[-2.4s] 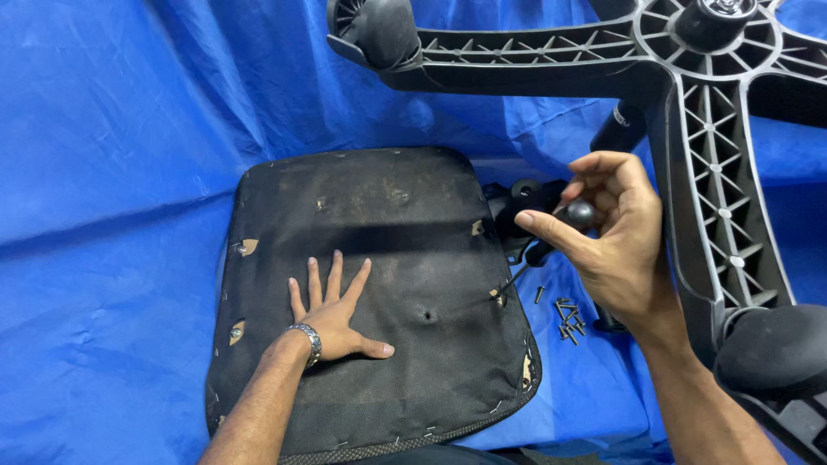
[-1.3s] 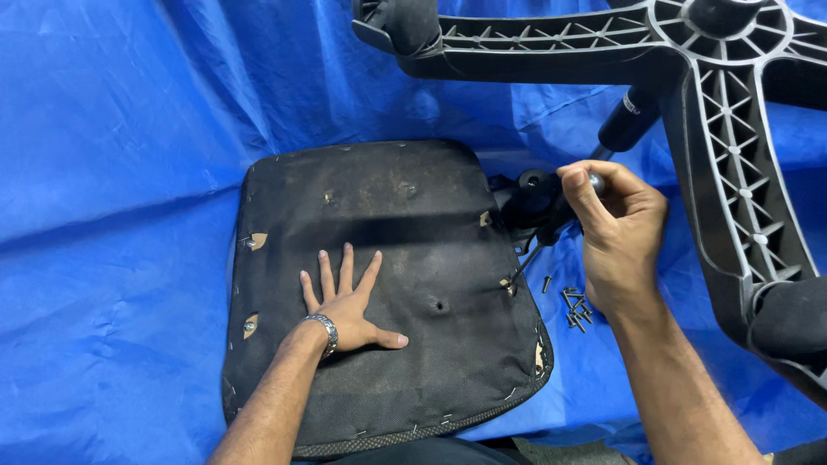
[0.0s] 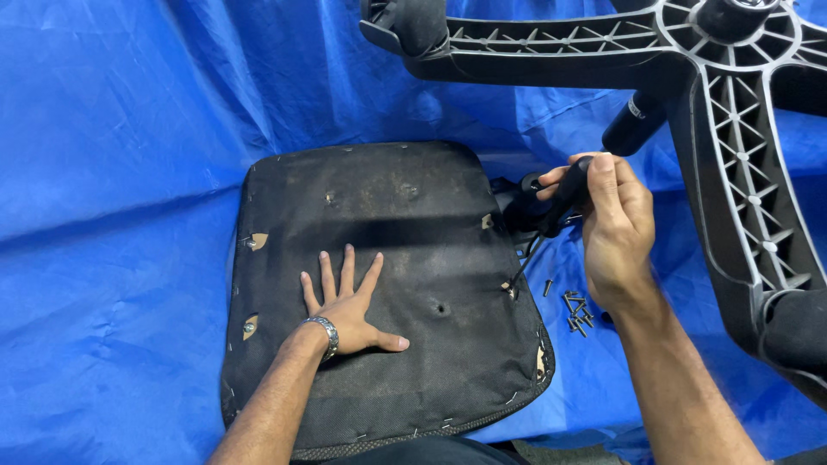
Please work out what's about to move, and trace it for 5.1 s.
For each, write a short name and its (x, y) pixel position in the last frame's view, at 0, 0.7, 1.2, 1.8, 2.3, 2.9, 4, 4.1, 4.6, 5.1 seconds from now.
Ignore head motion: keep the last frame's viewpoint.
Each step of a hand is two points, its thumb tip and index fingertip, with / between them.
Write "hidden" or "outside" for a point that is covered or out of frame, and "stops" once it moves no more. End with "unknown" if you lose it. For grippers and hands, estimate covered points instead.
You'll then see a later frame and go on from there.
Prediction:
black-handled screwdriver: (550, 225) (548, 228) (561, 244) (560, 233) (555, 225) (560, 226) (566, 229) (566, 225) (558, 219) (560, 217)
right hand: (607, 156)/(569, 165) (569, 167)/(573, 171) (600, 147)/(593, 197) (607, 160)/(597, 187) (629, 145)/(578, 165) (624, 149)/(586, 176) (660, 142)/(617, 176) (638, 140)/(608, 168) (649, 127)/(596, 152) (643, 135)/(596, 146)

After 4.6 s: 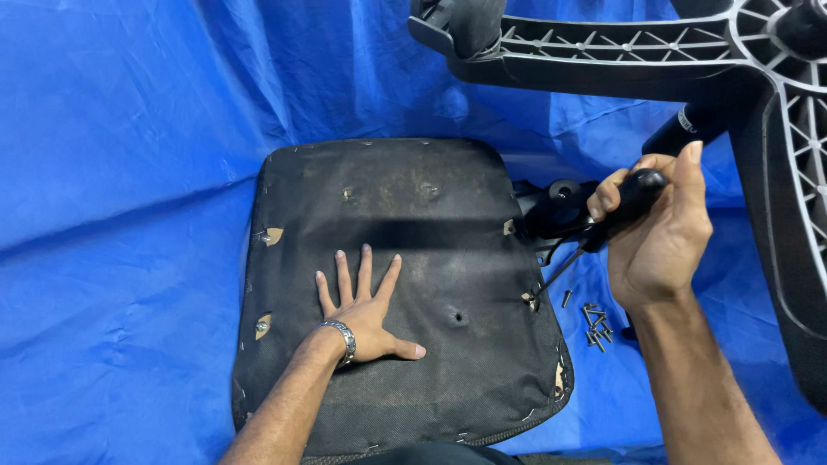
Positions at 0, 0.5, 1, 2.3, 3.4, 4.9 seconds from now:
black-handled screwdriver: (593, 240) (594, 238) (595, 237) (596, 244) (559, 247) (566, 244)
left hand: (422, 362)/(393, 259) (421, 363)/(393, 260) (423, 362)/(394, 261) (423, 363)/(395, 263) (632, 202)/(556, 194) (601, 166)/(627, 202)
right hand: (703, 151)/(641, 174) (694, 158)/(639, 166) (695, 169)/(627, 160) (659, 162)/(633, 174) (582, 265)/(566, 246) (516, 354)/(539, 321)

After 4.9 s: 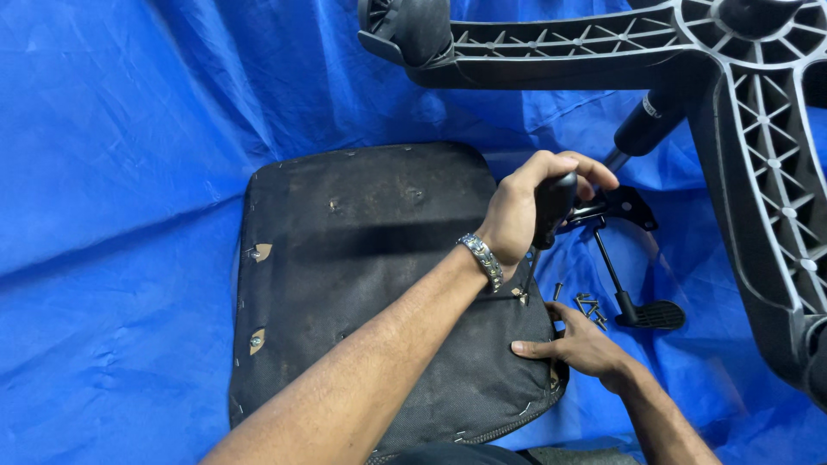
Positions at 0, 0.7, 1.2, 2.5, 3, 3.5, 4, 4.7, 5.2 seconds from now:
black-handled screwdriver: (544, 236) (544, 232) (565, 237) (565, 242) (555, 229) (560, 236) (582, 236) (563, 234) (561, 238)
left hand: (569, 157)/(599, 189) (622, 158)/(583, 212) (645, 193)/(574, 199) (642, 175)/(636, 204) (592, 158)/(614, 163) (649, 197)/(592, 201) (623, 180)/(634, 215) (657, 206)/(597, 216) (623, 193)/(573, 198)

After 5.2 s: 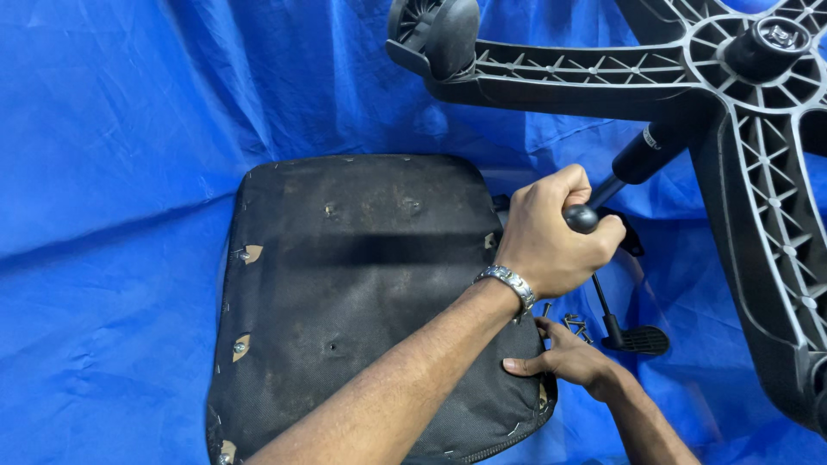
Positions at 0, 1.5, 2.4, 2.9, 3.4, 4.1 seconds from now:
black-handled screwdriver: (556, 257) (559, 259) (569, 260) (580, 272) (580, 246) (572, 242)
left hand: (618, 218)/(569, 219) (658, 231)/(606, 232) (656, 269)/(617, 242) (665, 269)/(600, 244) (640, 209)/(633, 212) (647, 219)/(631, 204)

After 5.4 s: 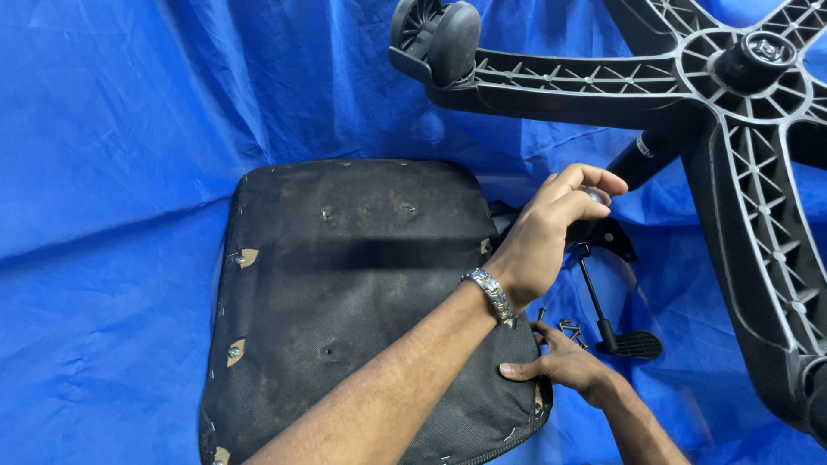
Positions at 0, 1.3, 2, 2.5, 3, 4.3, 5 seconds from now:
black-handled screwdriver: (563, 245) (544, 258) (564, 270) (587, 270) (560, 269) (599, 245) (581, 258)
left hand: (602, 205)/(621, 193) (632, 225)/(582, 226) (664, 271)/(586, 246) (662, 210)/(633, 265) (632, 232)/(602, 256) (354, 384)/(323, 285) (357, 384)/(327, 283)
right hand: (503, 374)/(526, 328) (501, 374)/(525, 326) (501, 370)/(527, 325) (502, 370)/(534, 324) (501, 374)/(525, 326) (603, 234)/(603, 228) (580, 251)/(587, 240)

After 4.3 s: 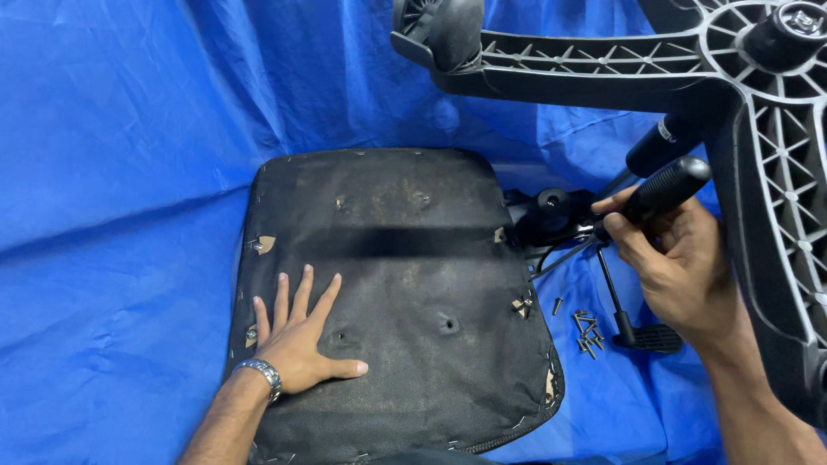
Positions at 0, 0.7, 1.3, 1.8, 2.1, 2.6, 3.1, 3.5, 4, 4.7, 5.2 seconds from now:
black-handled screwdriver: (607, 231) (589, 245) (582, 244) (599, 244) (580, 261) (623, 275) (588, 326) (576, 322) (580, 304) (583, 302) (578, 314)
dark metal screw: (521, 305) (516, 306) (514, 309) (516, 312) (518, 312) (518, 313) (517, 311) (516, 310) (533, 316) (558, 324) (558, 324)
right hand: (611, 219)/(611, 214) (588, 238)/(595, 227) (588, 237)/(597, 204) (617, 223)/(639, 206) (582, 233)/(599, 224) (579, 235)/(594, 245) (516, 305)/(537, 303) (522, 308)/(536, 300) (542, 287)/(554, 282) (551, 274)/(567, 277) (560, 266)/(561, 265)

